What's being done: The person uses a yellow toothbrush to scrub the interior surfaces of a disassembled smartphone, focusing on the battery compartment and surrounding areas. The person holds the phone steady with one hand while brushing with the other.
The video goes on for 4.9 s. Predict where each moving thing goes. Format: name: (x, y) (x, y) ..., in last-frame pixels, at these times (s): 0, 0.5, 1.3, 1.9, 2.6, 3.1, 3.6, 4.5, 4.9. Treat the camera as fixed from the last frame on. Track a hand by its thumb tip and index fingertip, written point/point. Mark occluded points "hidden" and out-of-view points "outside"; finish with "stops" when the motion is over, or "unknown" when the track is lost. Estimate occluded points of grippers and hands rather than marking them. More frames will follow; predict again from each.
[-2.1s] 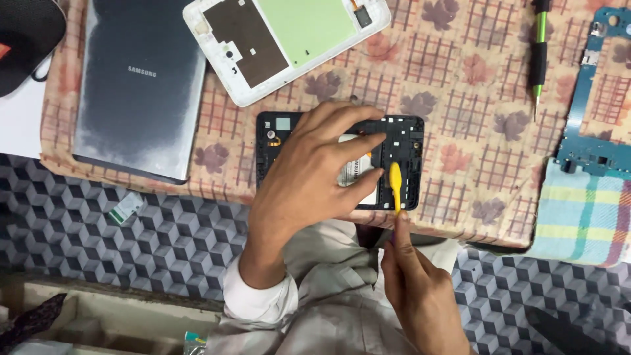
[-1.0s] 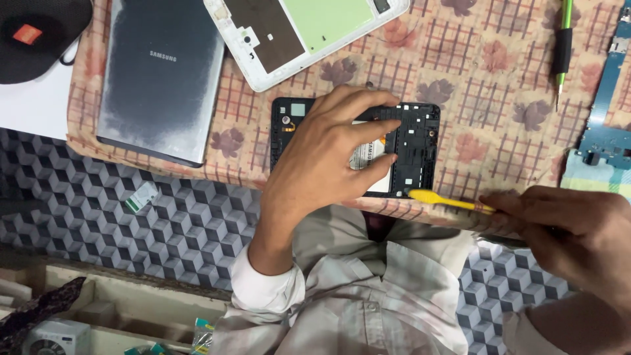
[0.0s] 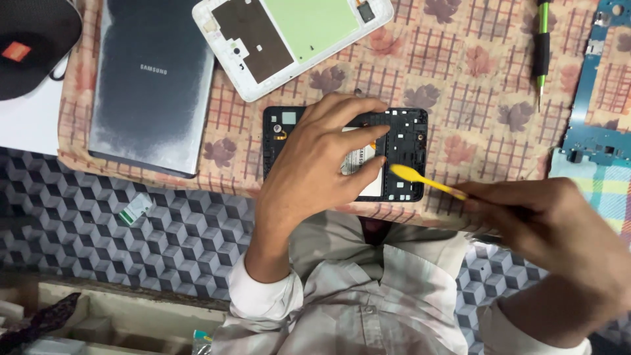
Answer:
yellow toothbrush: (454, 191) (454, 191) (455, 193) (413, 200) (414, 164) (419, 188) (428, 178) (429, 173) (431, 171)
left hand: (379, 162)/(385, 129) (378, 158)/(386, 129) (379, 158)/(388, 128) (378, 156)/(385, 127) (380, 158)/(385, 128) (384, 162)/(393, 131) (391, 155)/(397, 126) (388, 211)/(399, 129) (404, 203)/(383, 123)
right hand: (485, 214)/(473, 198) (483, 211)/(457, 205) (483, 218)/(466, 194) (419, 240)/(420, 194) (418, 216)/(422, 174) (421, 240)/(425, 184) (430, 228)/(438, 190) (441, 219)/(436, 188) (443, 220)/(435, 166)

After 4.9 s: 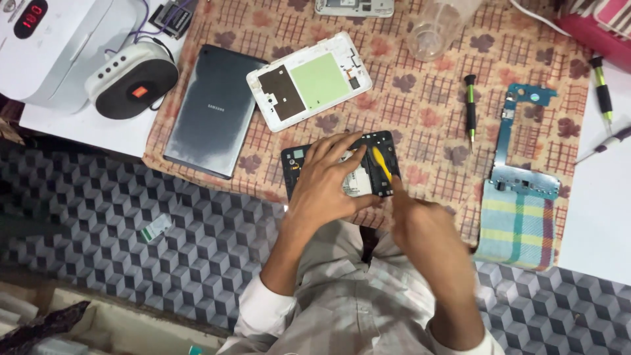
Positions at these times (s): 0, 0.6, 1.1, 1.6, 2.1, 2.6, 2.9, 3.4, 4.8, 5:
yellow toothbrush: (390, 177) (401, 178) (397, 175) (401, 206) (388, 178) (410, 185) (409, 186) (408, 182) (401, 171) (402, 174)
right hand: (398, 210)/(393, 175) (409, 203)/(401, 179) (405, 202)/(399, 178) (416, 239)/(406, 211) (395, 210)/(397, 184) (427, 216)/(420, 189) (416, 207)/(414, 183) (414, 208)/(413, 182) (409, 196)/(406, 172) (407, 192)/(403, 170)

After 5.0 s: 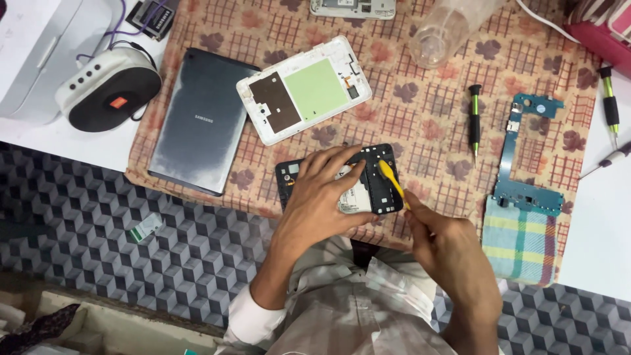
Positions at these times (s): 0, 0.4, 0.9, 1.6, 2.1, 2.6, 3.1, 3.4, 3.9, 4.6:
yellow toothbrush: (402, 194) (396, 181) (429, 171) (428, 173) (415, 194) (408, 191) (467, 184) (427, 187) (452, 192) (468, 198)
opened black phone body with white battery: (339, 184) (336, 182) (338, 184) (337, 184) (339, 185) (337, 186) (337, 185) (338, 185) (338, 187) (318, 156)
left hand: (370, 222)/(360, 164) (369, 221)/(360, 164) (366, 222)/(359, 167) (369, 221)/(361, 168) (371, 223)/(362, 167) (368, 223)/(360, 169) (370, 223)/(361, 168) (371, 225)/(361, 159) (377, 223)/(367, 159) (300, 183)/(323, 149)
right hand: (407, 214)/(403, 190) (410, 208)/(409, 183) (444, 185)/(435, 175) (451, 195)/(439, 189) (431, 223)/(422, 229) (428, 220)/(414, 191) (473, 201)/(470, 184) (435, 212)/(433, 198) (453, 213)/(457, 198) (468, 211)/(474, 201)

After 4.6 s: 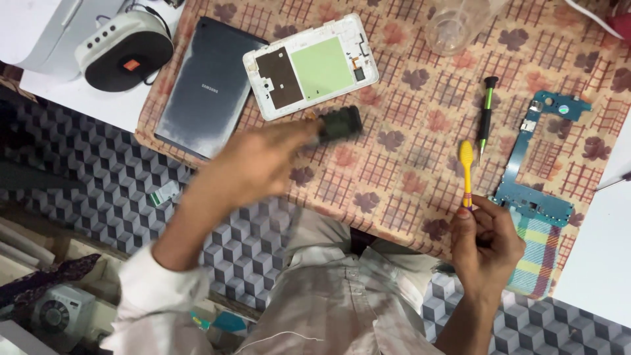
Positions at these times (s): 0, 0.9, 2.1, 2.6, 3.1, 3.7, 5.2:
yellow toothbrush: (467, 194) (494, 196) (439, 186) (450, 185) (450, 186) (453, 184) (455, 186)
opened black phone body with white battery: (311, 131) (339, 149) (349, 173) (342, 173) (342, 173) (342, 173) (345, 178)
left hand: (287, 157)/(314, 125) (338, 203)/(363, 140) (357, 218)/(375, 186) (300, 146)/(293, 145) (301, 143)/(297, 144) (272, 72)/(266, 67) (292, 202)/(306, 185)
right hand: (464, 208)/(473, 198) (486, 213)/(493, 199) (438, 204)/(443, 193) (446, 200)/(451, 195) (444, 198)/(451, 194) (447, 197)/(453, 196) (451, 195)/(457, 195)

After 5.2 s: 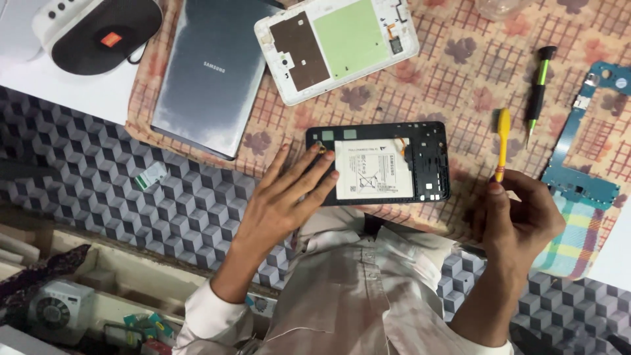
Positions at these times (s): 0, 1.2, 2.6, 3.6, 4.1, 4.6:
yellow toothbrush: (500, 170) (509, 177) (562, 185) (552, 184) stops
opened black phone body with white battery: (377, 164) (336, 25) (409, 169) stops
left hand: (316, 193)/(334, 174) (255, 14)/(260, 3) (365, 100)/(376, 95) (206, 9)/(198, 2) unknown
right hand: (497, 181)/(499, 179) (504, 191)/(506, 184) (553, 198)/(547, 193) (544, 199)/(541, 194) (543, 194)/(539, 192) (549, 190)/(541, 190)

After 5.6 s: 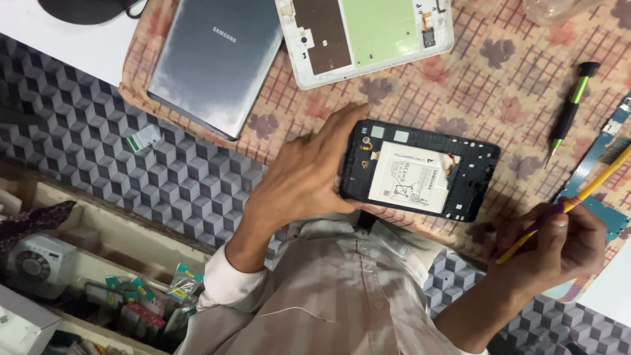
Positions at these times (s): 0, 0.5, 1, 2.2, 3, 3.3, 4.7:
yellow toothbrush: (569, 204) (546, 190) (535, 188) (529, 186) stops
opened black phone body with white battery: (419, 171) (426, 178) (430, 170) (438, 165) (448, 168) stops
left hand: (376, 212)/(353, 104) (377, 221)/(378, 130) (371, 209)/(372, 116) (367, 196)/(372, 102) (380, 166)/(381, 108) (376, 165)/(375, 111) (374, 164)/(375, 114)
right hand: (563, 215)/(556, 210) (537, 202)/(535, 200) (529, 200)/(529, 199) (520, 195)/(522, 195) (519, 190)/(525, 188) (516, 190)/(518, 189) (526, 194)/(518, 190)

